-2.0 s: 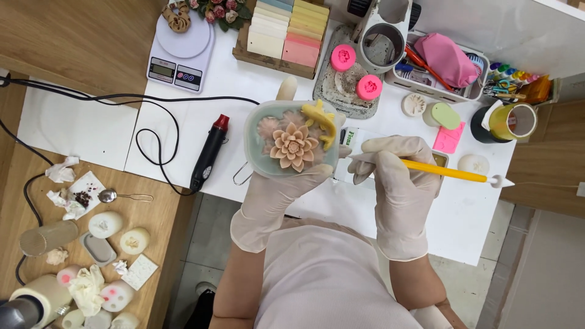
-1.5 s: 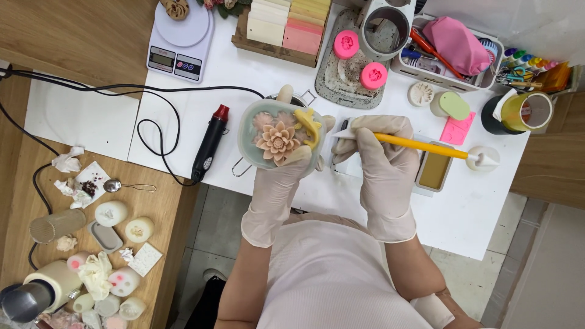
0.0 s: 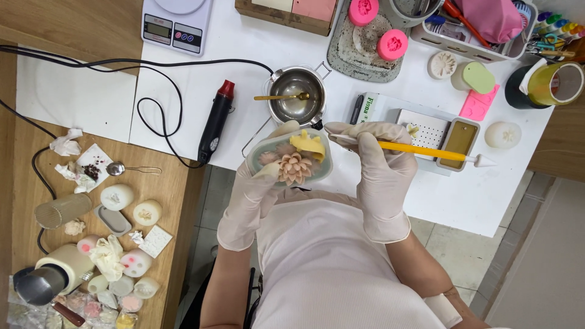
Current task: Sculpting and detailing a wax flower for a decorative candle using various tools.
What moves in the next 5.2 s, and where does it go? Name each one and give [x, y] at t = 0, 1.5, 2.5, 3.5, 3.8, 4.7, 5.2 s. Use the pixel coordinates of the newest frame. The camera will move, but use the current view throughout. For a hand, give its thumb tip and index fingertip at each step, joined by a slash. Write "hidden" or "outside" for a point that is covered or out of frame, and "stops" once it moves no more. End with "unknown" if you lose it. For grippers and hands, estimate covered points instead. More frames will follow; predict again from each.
pale green candle with pink wax flower and yellow ornament: [291, 160] [307, 186] [313, 192] [311, 197] [306, 192] [292, 146] [283, 133]
yellow-handled sculpting tool with white tips: [411, 149] [404, 165] [414, 217] [400, 220] [389, 216] [353, 138] [345, 107]
left hand: [277, 166]/[284, 138] [316, 178]/[323, 164] [326, 212]/[331, 167] [326, 199]/[327, 176] [325, 189]/[323, 172] [306, 134]/[307, 129] [300, 117]/[299, 120]
right hand: [364, 134]/[366, 134] [357, 159]/[359, 156] [353, 205]/[354, 196] [340, 194]/[343, 187] [331, 191]/[330, 180] [313, 135]/[320, 132] [315, 108]/[320, 107]

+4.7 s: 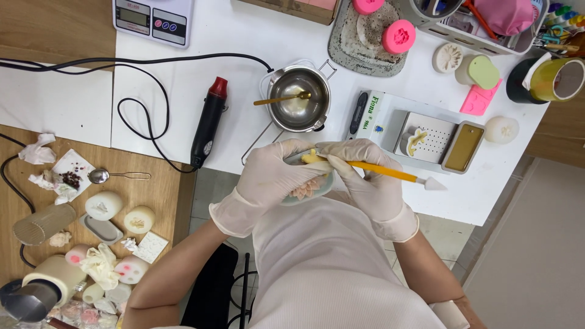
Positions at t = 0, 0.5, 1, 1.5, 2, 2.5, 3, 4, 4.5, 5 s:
pale green candle with pink wax flower and yellow ornament: [307, 175] [294, 155] [284, 154] [283, 158] [279, 162] [286, 159] [293, 152] [300, 112] [288, 94] [301, 96]
yellow-handled sculpting tool with white tips: [375, 168] [359, 123] [358, 82] [361, 76] [367, 73] [356, 98] [330, 126] [375, 139] [374, 116] [356, 103]
left hand: [325, 166]/[322, 154] [314, 139]/[310, 138] [292, 138]/[290, 132] [291, 141]/[287, 135] [286, 148]/[283, 140] [256, 115]/[285, 119] [268, 99]/[276, 86] [295, 122]/[287, 86] [290, 112]/[284, 91] [307, 117]/[311, 97]
right hand: [330, 163]/[339, 160] [326, 123]/[332, 122] [329, 87]/[332, 88] [335, 80]/[340, 82] [341, 76]/[347, 78] [342, 87]/[328, 91] [304, 135]/[316, 129] [386, 124]/[351, 95] [343, 116]/[332, 114] [323, 117]/[326, 110]

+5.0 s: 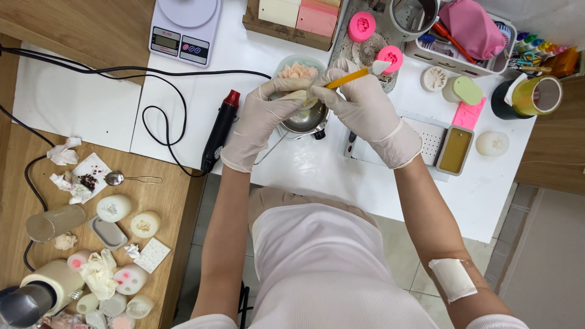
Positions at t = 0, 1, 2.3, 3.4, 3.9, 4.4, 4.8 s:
pale green candle with pink wax flower and yellow ornament: [299, 80] [291, 74] [282, 77] [284, 79] [284, 78] [282, 78] [265, 76]
yellow-handled sculpting tool with white tips: [343, 80] [371, 78] [350, 103] [350, 104] [351, 103] [354, 99] [357, 97]
left hand: [303, 98]/[307, 84] [300, 89]/[272, 40] [299, 91]/[271, 70] [301, 94]/[274, 71] [300, 93]/[273, 71] [298, 94]/[269, 71] [286, 92]/[249, 69]
right hand: [316, 93]/[318, 88] [330, 82]/[328, 83] [325, 89]/[320, 82] [325, 91]/[320, 86] [324, 91]/[319, 86] [328, 87]/[318, 86] [332, 90]/[328, 90]

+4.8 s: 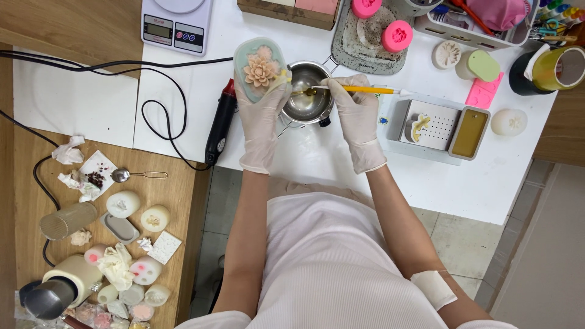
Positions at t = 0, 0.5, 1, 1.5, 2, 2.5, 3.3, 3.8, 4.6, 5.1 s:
pale green candle with pink wax flower and yellow ornament: [261, 70] [228, 91] [225, 88] [226, 87] [219, 90] [246, 83] [263, 85] [267, 84] [273, 71] [276, 71]
yellow-handled sculpting tool with white tips: [360, 90] [353, 84] [351, 84] [340, 58] [347, 53] [330, 107] [331, 123] [335, 119] [345, 101] [341, 99]
steel melting pot with gold spoon: [306, 92] [306, 92] [306, 92] [302, 91] [304, 93] [297, 100] stops
left hand: [283, 87]/[244, 63] [251, 106]/[216, 82] [250, 101]/[215, 77] [248, 103]/[215, 75] [240, 105]/[213, 77] [249, 99]/[243, 77] [275, 103]/[256, 73] [281, 104]/[261, 70] [286, 90]/[264, 57] [290, 92]/[268, 53]
right hand: [333, 83]/[329, 83] [328, 84]/[327, 80] [329, 85]/[328, 80] [319, 68]/[331, 75] [322, 68]/[339, 77] [303, 99]/[296, 98] [301, 110]/[302, 103] [307, 109]/[307, 104] [318, 94]/[317, 92] [311, 94]/[309, 94]

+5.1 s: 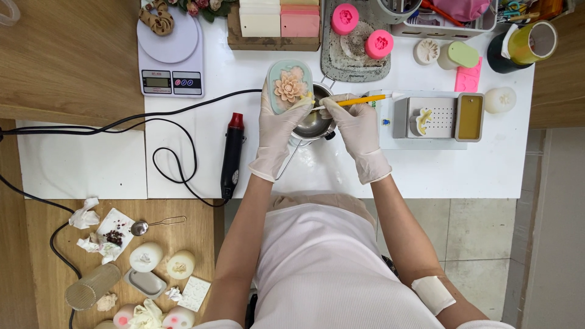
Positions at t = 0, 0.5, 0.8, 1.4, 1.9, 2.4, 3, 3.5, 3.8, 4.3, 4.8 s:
pale green candle with pink wax flower and yellow ornament: [290, 88] [275, 99] [273, 103] [273, 100] [280, 99] [283, 102] [289, 103] stops
yellow-handled sculpting tool with white tips: [356, 101] [362, 90] [356, 83] [370, 84] [359, 119] [351, 117] [344, 111] stops
left hand: [308, 104]/[279, 74] [293, 112]/[262, 88] [291, 117]/[264, 92] [273, 107]/[274, 90] [292, 113]/[275, 91] [297, 113]/[279, 89] [301, 113]/[290, 87] [302, 114]/[289, 87] [302, 114]/[290, 88] [304, 116]/[294, 91] [303, 117]/[288, 90]
right hand: [328, 102]/[325, 102] [340, 91]/[337, 86] [333, 87]/[330, 84] [341, 86]/[332, 90] [325, 109]/[326, 108] [319, 112]/[320, 112] [311, 116]/[315, 108] [312, 114]/[319, 108] stops

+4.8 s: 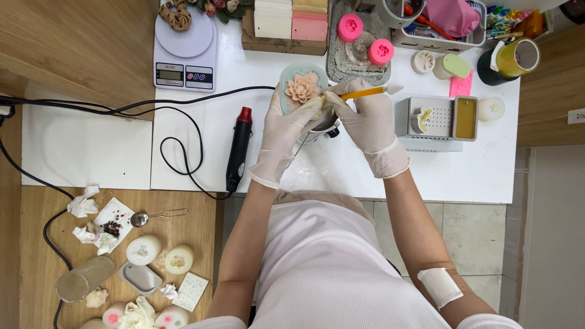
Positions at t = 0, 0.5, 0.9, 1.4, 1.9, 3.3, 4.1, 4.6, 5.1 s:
pale green candle with pink wax flower and yellow ornament: [303, 90] [304, 88] [308, 88] [310, 87] [313, 87] [315, 96] [317, 99] [296, 106] [287, 117]
yellow-handled sculpting tool with white tips: [359, 93] [371, 100] [385, 113] [388, 112] [390, 112] [399, 89] [396, 93] [389, 73] [363, 76]
left hand: [316, 102]/[301, 78] [315, 100]/[302, 81] [319, 97]/[308, 80] [322, 97]/[308, 80] [323, 97]/[311, 82] [334, 105]/[308, 89] [341, 108]/[303, 90] [318, 114]/[280, 100] [307, 124]/[272, 110]
right hand: [326, 98]/[334, 95] [335, 95]/[338, 93] [350, 96]/[355, 104] [351, 97]/[356, 102] [354, 95]/[359, 101] [362, 89]/[365, 95] [360, 96]/[364, 102] [362, 75]/[362, 76] [340, 82]/[342, 79]

